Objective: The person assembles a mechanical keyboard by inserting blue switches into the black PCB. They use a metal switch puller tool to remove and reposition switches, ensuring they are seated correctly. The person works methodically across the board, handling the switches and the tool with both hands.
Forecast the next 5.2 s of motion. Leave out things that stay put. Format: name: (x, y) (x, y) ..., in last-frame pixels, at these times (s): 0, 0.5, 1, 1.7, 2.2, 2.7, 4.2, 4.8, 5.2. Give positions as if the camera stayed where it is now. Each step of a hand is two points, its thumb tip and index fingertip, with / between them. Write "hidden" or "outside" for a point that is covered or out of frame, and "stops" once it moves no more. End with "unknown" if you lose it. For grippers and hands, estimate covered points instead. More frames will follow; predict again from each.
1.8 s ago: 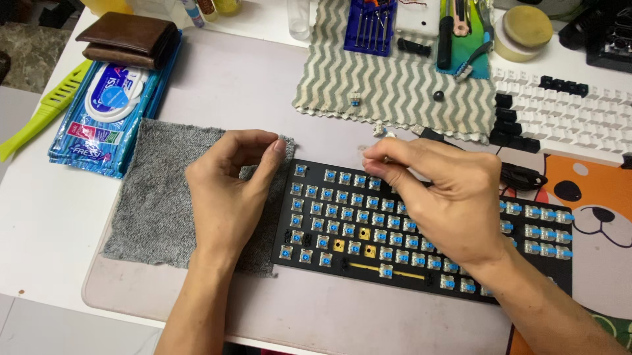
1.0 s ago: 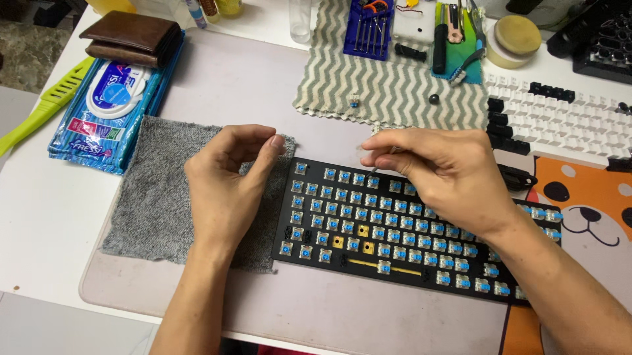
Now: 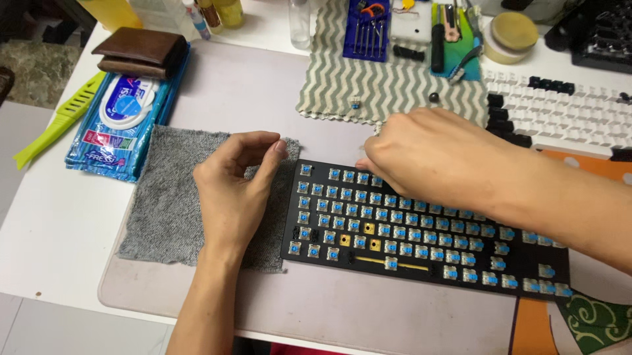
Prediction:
left hand: (281, 146)/(279, 141) (284, 151)/(284, 145) (285, 149)/(289, 142) (356, 186)/(341, 183) (377, 182)/(372, 176) (386, 177)/(384, 174) (365, 170)/(348, 176) (357, 152)/(358, 158) (345, 152)/(349, 148)
right hand: (359, 166)/(410, 167) (404, 169)/(404, 170) (362, 174)/(403, 169) (391, 160)/(386, 168) (395, 157)/(390, 159) (393, 156)/(399, 168) (426, 175)/(469, 182) (425, 183)/(453, 185) (408, 181)/(471, 181)

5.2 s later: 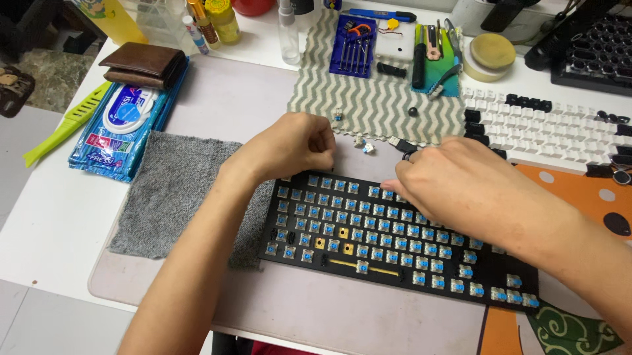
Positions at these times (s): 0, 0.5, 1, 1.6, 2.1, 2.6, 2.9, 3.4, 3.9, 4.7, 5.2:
small black screws: hidden (333, 166) hidden hidden hidden hidden hidden hidden (336, 114) hidden hidden
left hand: (325, 162)/(328, 159) (326, 169)/(337, 160) (334, 165)/(343, 158) (350, 137)/(355, 123) (389, 140)/(400, 157) (354, 89)/(376, 80) (354, 107)/(374, 79) (354, 100)/(373, 79) (341, 97)/(370, 74) (381, 115)/(385, 138) (391, 196)/(399, 191)
right hand: (380, 191)/(438, 193) (387, 181)/(440, 189) (388, 190)/(436, 199) (440, 182)/(435, 206) (441, 181)/(431, 198) (432, 182)/(419, 192) (395, 187)/(434, 188) (389, 198)/(424, 181) (399, 190)/(430, 187) (400, 190)/(438, 192) (411, 189)/(428, 193)

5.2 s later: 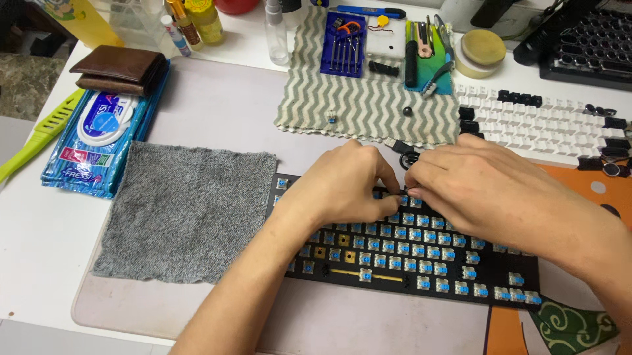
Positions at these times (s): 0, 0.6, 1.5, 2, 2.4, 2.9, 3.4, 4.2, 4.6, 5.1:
left hand: (392, 201)/(398, 195) (399, 203)/(395, 194) (392, 183)/(392, 185) (390, 204)/(391, 195) (398, 202)/(391, 197) (388, 192)/(380, 188) (390, 204)/(382, 201) (414, 157)/(406, 170) (446, 203)/(442, 181) (450, 222)/(438, 210)
right hand: (412, 193)/(429, 195) (490, 199)/(491, 193) (458, 195)/(503, 213) (516, 216)/(488, 226) (446, 212)/(471, 203) (455, 193)/(490, 207) (449, 223)/(489, 221) (462, 205)/(493, 215) (456, 204)/(502, 216) (460, 209)/(495, 221)

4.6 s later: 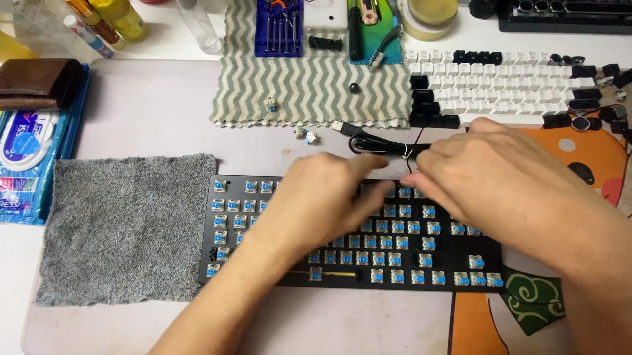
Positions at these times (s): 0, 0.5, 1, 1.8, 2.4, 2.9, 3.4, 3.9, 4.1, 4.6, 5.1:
small metal precision screwdriver: hidden hidden hidden hidden hidden (356, 183) (349, 174) (348, 176) (351, 179) (326, 156) (516, 150)
small black screws: hidden hidden hidden hidden hidden (246, 148) (253, 151) (274, 159) (277, 159) (305, 165) (299, 165)
left hand: (386, 186)/(383, 162) (398, 205)/(387, 192) (393, 196)/(385, 191) (354, 131)/(351, 140) (237, 70)/(253, 87) (238, 81)/(241, 94) (245, 85)/(248, 98) (274, 97)/(275, 108) (278, 101)/(280, 110) (287, 100)/(356, 96) (324, 126)/(329, 74)
right hand: (402, 184)/(452, 191) (406, 189)/(443, 198) (448, 179)/(461, 172) (461, 179)/(476, 173) (417, 112)/(387, 77) (343, 196)/(344, 188) (344, 196)/(346, 197) (341, 186)/(354, 191) (340, 187)/(350, 186) (309, 160)/(311, 162) (510, 144)/(500, 133)

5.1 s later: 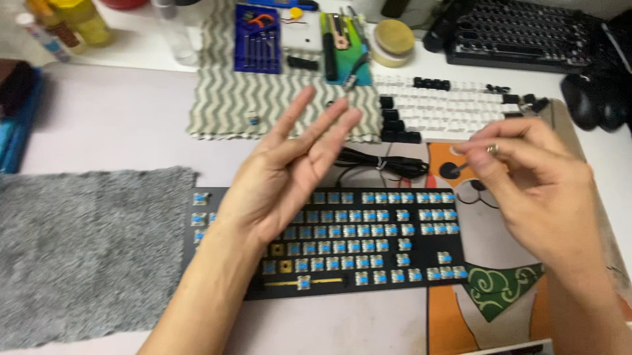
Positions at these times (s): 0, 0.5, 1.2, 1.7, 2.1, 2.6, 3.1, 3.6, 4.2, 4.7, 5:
small metal precision screwdriver: (476, 158) (473, 179) (480, 183) (481, 186) (477, 183) (480, 184) (484, 184) (498, 179) (492, 180) (421, 211) (495, 210)
left hand: (316, 135)/(315, 89) (281, 118)/(297, 106) (271, 114)/(281, 122) (274, 116)/(283, 122) (277, 121)/(285, 127) (279, 121)/(286, 128) (280, 123)/(289, 127) (282, 123)/(291, 129) (359, 155)/(400, 157) (348, 151)/(400, 148) (332, 144)/(389, 147)
right hand: (472, 153)/(462, 144) (467, 172)/(478, 162) (477, 176)/(494, 171) (471, 183)/(494, 180) (477, 181)/(473, 175) (466, 182)/(493, 171) (477, 181)/(505, 169) (500, 180)/(537, 151) (517, 175)/(549, 138) (433, 208)/(464, 192) (519, 198)/(547, 201)

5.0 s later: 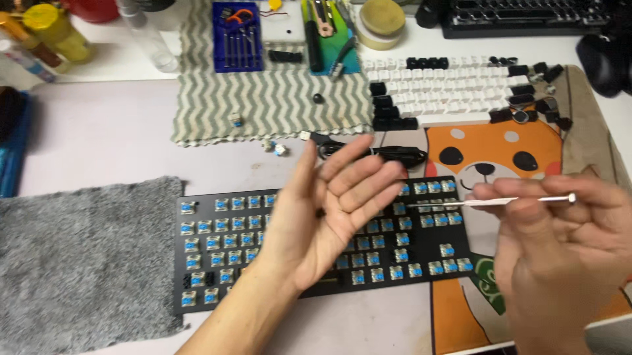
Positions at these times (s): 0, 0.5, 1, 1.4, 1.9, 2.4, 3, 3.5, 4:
small metal precision screwdriver: (492, 201) (491, 208) (479, 214) (471, 216) (477, 209) (470, 202) (474, 198) (477, 198) (512, 194)
small black screws: hidden (303, 204) (294, 197) (248, 179) (235, 173) (233, 174) (227, 171) (236, 175) (301, 202)
left hand: (309, 144)/(370, 141) (301, 139)/(327, 134) (292, 133)/(310, 128) (233, 111)/(247, 99) (213, 107)/(225, 93) (210, 106)/(223, 95) (200, 104)/(214, 92) (213, 108)/(230, 94) (311, 137)/(353, 133)
right hand: (517, 186)/(551, 187) (479, 205)/(499, 203) (463, 214)/(487, 212) (456, 217)/(483, 215) (460, 209)/(487, 207) (478, 201)/(475, 178) (473, 195)/(482, 179) (476, 194)/(489, 180) (553, 189)/(565, 163)

